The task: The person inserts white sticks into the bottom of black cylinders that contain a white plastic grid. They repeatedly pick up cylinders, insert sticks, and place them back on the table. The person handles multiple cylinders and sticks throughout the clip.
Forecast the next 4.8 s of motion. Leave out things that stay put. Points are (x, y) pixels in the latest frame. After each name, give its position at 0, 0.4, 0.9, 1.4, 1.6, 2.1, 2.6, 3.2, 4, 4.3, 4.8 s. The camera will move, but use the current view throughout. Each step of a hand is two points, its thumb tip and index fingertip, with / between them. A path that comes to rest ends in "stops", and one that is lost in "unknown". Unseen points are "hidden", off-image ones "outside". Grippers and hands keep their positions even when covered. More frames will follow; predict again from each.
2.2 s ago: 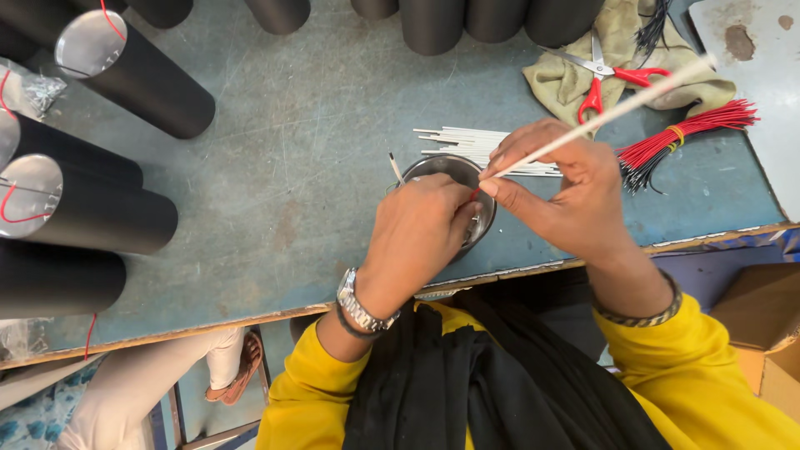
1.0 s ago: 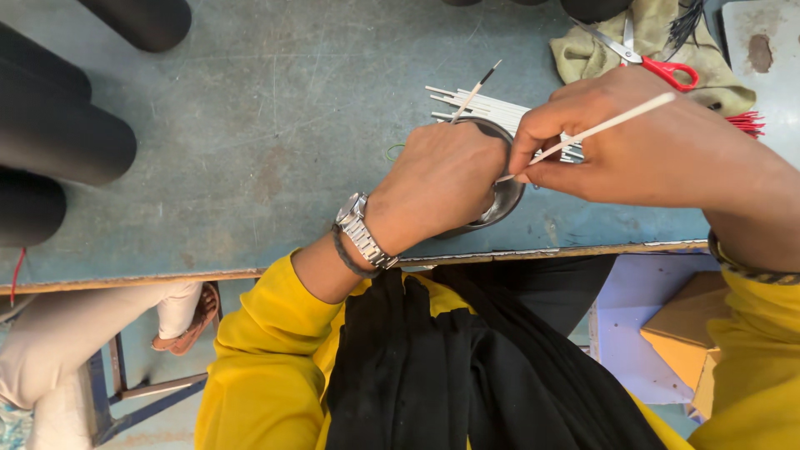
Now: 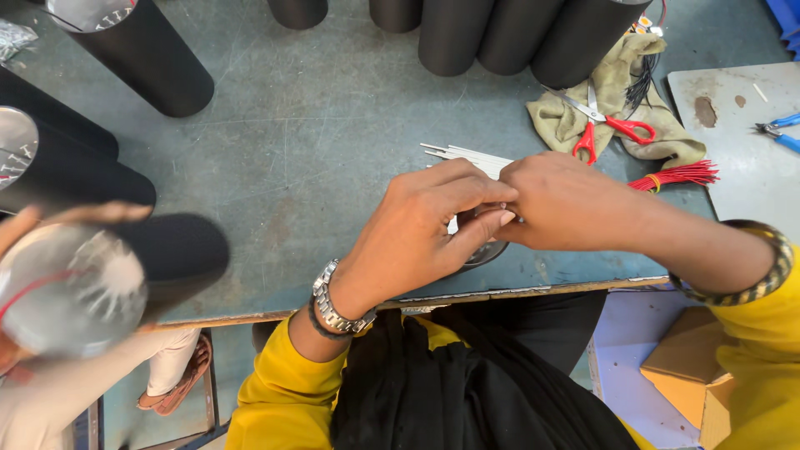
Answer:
black cylinder with white grid: (475, 238) (475, 238) (475, 238) (475, 238) (475, 238) (475, 238) (475, 238) (441, 215) (495, 58) stops
black cylinder with white grid: (112, 278) (112, 278) (112, 278) (112, 278) (112, 278) (112, 278) (112, 278) (112, 278) (112, 278) (168, 192) (400, 231)
thin white stick: (505, 210) (470, 219) hidden hidden hidden hidden hidden (513, 214) (567, 12) stops
left hand: (505, 219)/(509, 197) (502, 244)/(501, 226) (503, 202)/(494, 197) (510, 214)/(502, 196) (513, 222)/(500, 217) (497, 212)/(484, 206) (494, 210)/(485, 207) (456, 262)/(414, 204) (464, 123)/(435, 72) (213, 196)/(173, 189) (406, 285)/(377, 267)
right hand: (496, 233)/(503, 212) (486, 237)/(486, 218) (487, 227)/(486, 205) (502, 240)/(496, 220) (505, 247)/(502, 219) (477, 226)/(449, 207) (468, 232)/(447, 215) (537, 202)/(554, 169) (536, 210)/(549, 188) (534, 214)/(542, 195) (533, 185)/(537, 173)

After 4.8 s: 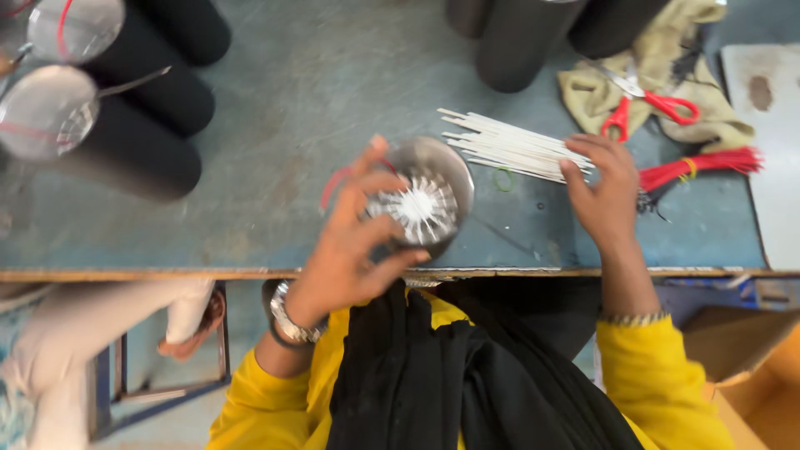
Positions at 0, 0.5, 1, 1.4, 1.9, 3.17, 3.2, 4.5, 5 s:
black cylinder with white grid: (422, 198) (469, 217) stops
thin white stick: hidden hidden hidden (512, 116) (500, 117) (594, 98) (598, 97) (584, 150) (608, 165)
left hand: (423, 255)/(395, 235) (405, 228)/(382, 200) (449, 178)/(457, 167) (471, 205)/(485, 164) (460, 212)/(462, 213) (482, 208)/(480, 208) (483, 208)/(481, 208) (432, 198)/(441, 192) (435, 207)/(445, 199)
right hand: (564, 162)/(571, 149) (547, 133)/(546, 134) (551, 141)/(550, 133) (534, 129)/(538, 133) (537, 139)/(527, 136) (524, 173)/(526, 152) (523, 174)/(526, 154) (482, 184)/(492, 170) (481, 183)/(504, 175)

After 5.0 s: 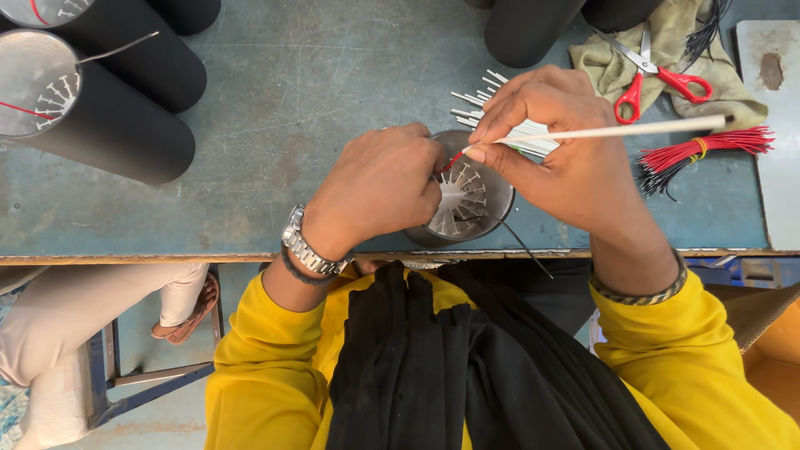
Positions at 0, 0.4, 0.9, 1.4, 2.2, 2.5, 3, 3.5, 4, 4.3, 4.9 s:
thin white stick: (598, 132) (519, 142) (502, 176) (447, 188) (485, 164) (461, 146) (453, 183) hidden hidden hidden (453, 125)
left hand: (422, 179)/(433, 171) (426, 189)/(428, 177) (432, 178)/(429, 172) (422, 192)/(436, 158) (423, 193)/(433, 156) (432, 191)/(440, 156) (457, 187)/(458, 162) (455, 166)/(463, 143) (467, 151)/(469, 137) (463, 141)/(464, 125) (490, 253)/(491, 248)
right hand: (468, 152)/(492, 143) (481, 157)/(475, 147) (467, 178)/(462, 168) (461, 194)/(455, 178) (450, 187)/(458, 178) (457, 189)/(458, 180) (443, 194)/(450, 174) (438, 181)/(452, 163) (450, 174)/(451, 157) (438, 180)/(440, 154) (538, 112)/(543, 115)

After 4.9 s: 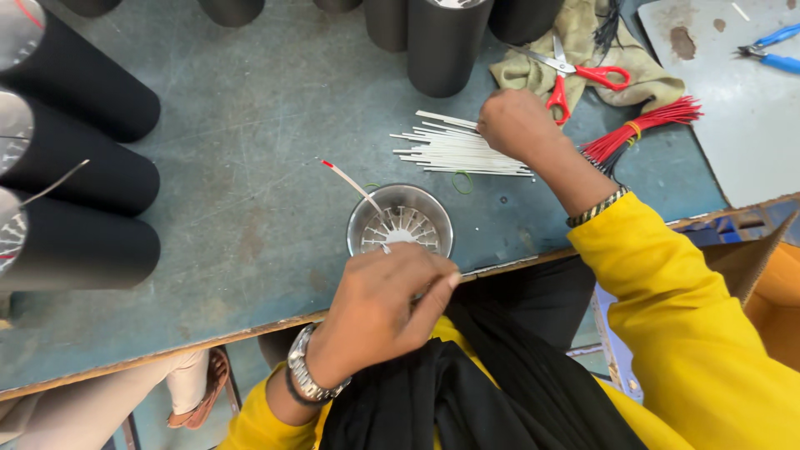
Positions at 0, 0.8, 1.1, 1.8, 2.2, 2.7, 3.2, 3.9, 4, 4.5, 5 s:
black cylinder with white grid: (400, 234) (400, 234) (400, 234) (400, 234) (400, 234) (400, 234) (421, 228) (414, 228) (417, 229) (426, 234) (401, 229)
thin white stick: (450, 120) (507, 122) (506, 126) (559, 103) (592, 151) (582, 148) (555, 168) (545, 219) (564, 240) (500, 294) (454, 265)
left hand: (449, 281)/(447, 277) (436, 246)/(429, 251) (438, 245)/(429, 249) (440, 240)/(433, 234) (443, 230)/(439, 221) (441, 230)/(437, 221) (429, 253)/(424, 240) (423, 318)/(407, 281) (433, 310)/(410, 283) (445, 305)/(415, 286) (440, 305)/(400, 261)
right hand: (484, 124)/(490, 125) (491, 156)/(492, 123) (490, 156)/(491, 122) (508, 162)/(518, 136) (507, 182)/(518, 166) (502, 191)/(510, 173) (473, 218)/(480, 198) (478, 249)/(455, 235) (476, 254)/(454, 245) (489, 262)/(455, 257) (445, 261)/(434, 260)

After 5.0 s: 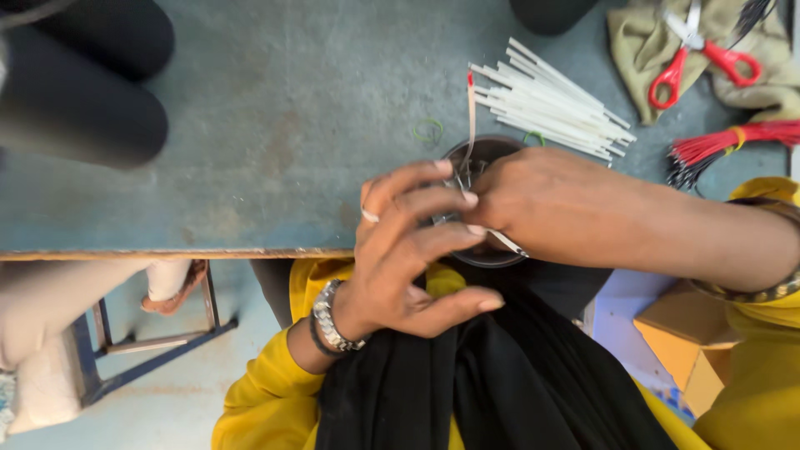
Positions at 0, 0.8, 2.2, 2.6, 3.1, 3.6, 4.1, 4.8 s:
black cylinder with white grid: (485, 201) (485, 201) (415, 57) outside stops
black cylinder with white grid: (78, 103) (78, 103) (78, 103) (78, 103) (78, 103) (63, 87) (480, 166) (479, 160)
thin white stick: (471, 122) (471, 122) outside hidden hidden hidden hidden outside
thin white stick: (505, 241) hidden hidden hidden hidden hidden hidden outside
left hand: (499, 292)/(471, 233) (536, 231)/(523, 227) (433, 133)/(366, 108) outside outside (158, 109)/(77, 122) (452, 227)/(420, 167) (536, 171)/(530, 164)
right hand: (496, 235)/(483, 230) (500, 230)/(495, 214) (572, 154)/(600, 119) (557, 149)/(598, 101) (577, 133)/(595, 107) (584, 138)/(588, 123) (568, 143)/(572, 136) (595, 120)/(583, 115)

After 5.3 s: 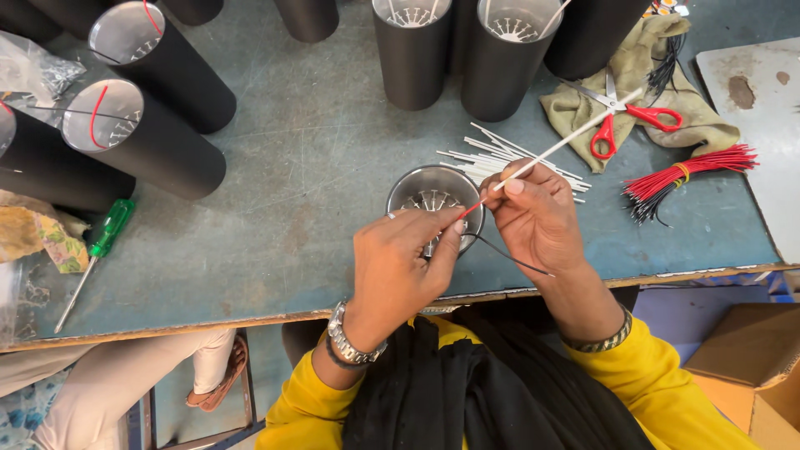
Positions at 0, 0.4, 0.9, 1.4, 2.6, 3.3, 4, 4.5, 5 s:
thin white stick: (569, 139) (568, 140) (575, 133) (577, 128) (495, 100) (468, 125) (441, 166) (435, 169) (418, 190)
left hand: (456, 225)/(458, 212) (466, 223)/(466, 212) (466, 224)/(466, 213) (464, 220)/(463, 212) (429, 204)/(427, 191) (410, 187)/(408, 185) (411, 193)/(408, 187) (387, 183)/(401, 164) (406, 177)/(407, 139)
right hand: (515, 185)/(509, 178) (513, 188)/(509, 181) (513, 189)/(507, 181) (499, 195)/(499, 185) (443, 186)/(443, 173) (440, 196)/(437, 184) (432, 214)/(435, 193) (416, 208)/(416, 194) (415, 210)/(428, 195)

